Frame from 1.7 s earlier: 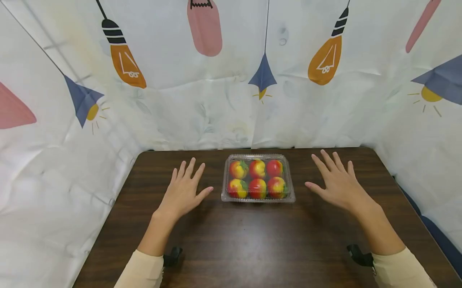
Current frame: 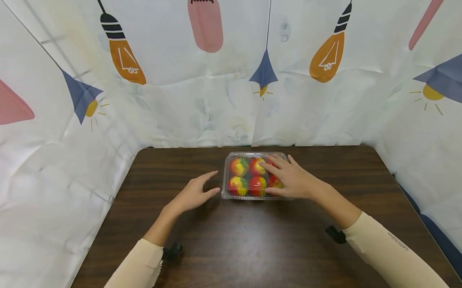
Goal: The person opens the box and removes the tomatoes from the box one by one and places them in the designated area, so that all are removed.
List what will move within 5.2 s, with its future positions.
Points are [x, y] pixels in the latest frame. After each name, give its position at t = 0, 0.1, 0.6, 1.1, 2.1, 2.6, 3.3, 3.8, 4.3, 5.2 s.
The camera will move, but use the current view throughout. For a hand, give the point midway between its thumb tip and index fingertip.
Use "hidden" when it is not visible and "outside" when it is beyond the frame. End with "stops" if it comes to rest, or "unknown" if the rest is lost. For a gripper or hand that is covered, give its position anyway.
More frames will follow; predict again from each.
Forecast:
left hand: [211, 182] [211, 182] [211, 184] [212, 188] [215, 192] stops
right hand: [256, 178] [253, 179] [241, 185] [230, 192] [221, 203] [218, 199] [220, 197] [219, 196] stops

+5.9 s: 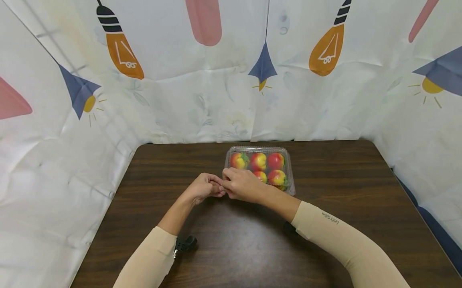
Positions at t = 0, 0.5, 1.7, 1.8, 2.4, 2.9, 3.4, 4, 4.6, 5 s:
left hand: [216, 189] [216, 189] [217, 188] [218, 188] [214, 182] [213, 169] [228, 166] [247, 168] [271, 178] [283, 189]
right hand: [218, 188] [218, 188] [221, 188] [221, 190] [231, 190] [251, 184] [270, 178] [293, 179] [297, 188] [292, 192]

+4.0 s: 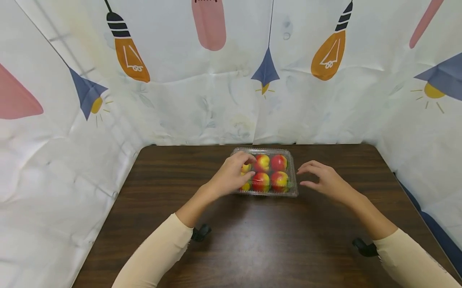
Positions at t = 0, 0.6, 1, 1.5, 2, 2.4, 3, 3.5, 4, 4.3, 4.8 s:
left hand: [249, 170] [273, 180] [285, 191] [290, 196] [291, 194] [287, 193] [289, 191] [289, 189] stops
right hand: [295, 181] [299, 191] [294, 195] [291, 197] stops

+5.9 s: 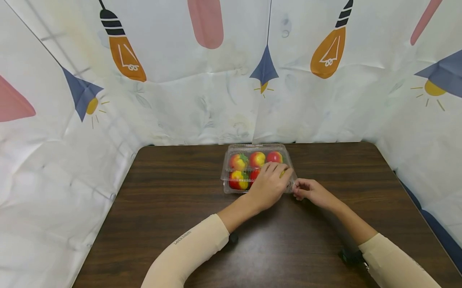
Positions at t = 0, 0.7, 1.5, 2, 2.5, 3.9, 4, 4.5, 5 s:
left hand: [285, 176] [279, 165] [267, 147] [257, 138] [246, 126] [228, 141] [227, 144] [221, 157] [218, 167]
right hand: [288, 193] [287, 191] [286, 191] [286, 190] [286, 191] [286, 190] [286, 189] [292, 180] [288, 174]

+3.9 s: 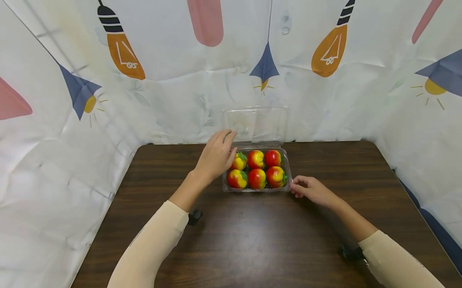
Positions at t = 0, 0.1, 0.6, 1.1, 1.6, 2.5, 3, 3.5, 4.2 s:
left hand: [228, 140] [227, 143] [221, 156] [218, 166] [217, 172] [218, 178] stops
right hand: [286, 189] [286, 188] [292, 179] [288, 173] [282, 172] [274, 174] [268, 178] [266, 180] [265, 181]

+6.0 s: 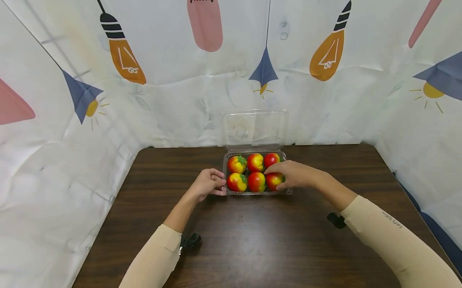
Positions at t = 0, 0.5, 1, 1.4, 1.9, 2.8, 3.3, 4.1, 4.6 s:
red and yellow tomato: [275, 180] [276, 179] [279, 176] [284, 172] [291, 170] [305, 160] [306, 156] [304, 152] [302, 150]
right hand: [264, 185] [265, 181] [270, 178] [275, 175] [281, 173] [296, 160] [297, 155] [296, 150] [295, 148]

